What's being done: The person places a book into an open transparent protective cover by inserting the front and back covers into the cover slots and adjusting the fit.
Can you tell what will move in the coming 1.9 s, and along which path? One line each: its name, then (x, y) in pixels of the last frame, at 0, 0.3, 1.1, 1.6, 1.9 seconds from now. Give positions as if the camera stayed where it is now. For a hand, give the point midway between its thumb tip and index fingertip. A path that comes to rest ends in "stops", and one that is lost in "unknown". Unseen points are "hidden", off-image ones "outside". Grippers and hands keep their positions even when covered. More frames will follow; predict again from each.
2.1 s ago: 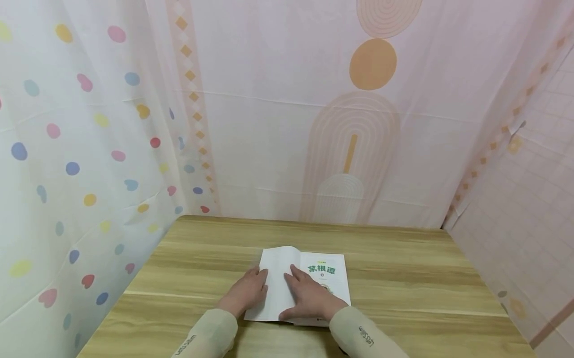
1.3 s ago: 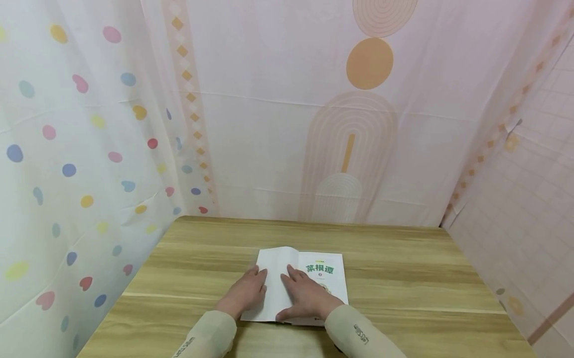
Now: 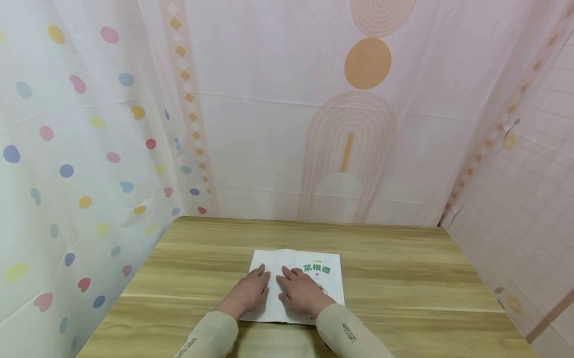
right hand: (265, 283) (266, 282) (271, 284) (306, 278) (313, 278)

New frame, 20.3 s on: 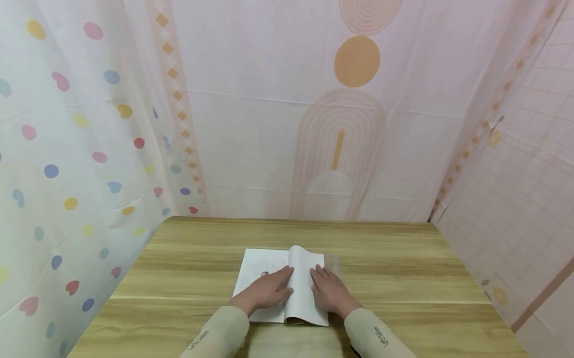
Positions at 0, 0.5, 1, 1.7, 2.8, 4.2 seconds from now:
transparent plastic book cover: (335, 290) (335, 289) (338, 284) (340, 282) stops
left hand: (280, 277) (281, 279) (283, 281) (281, 284) (285, 285) (286, 287)

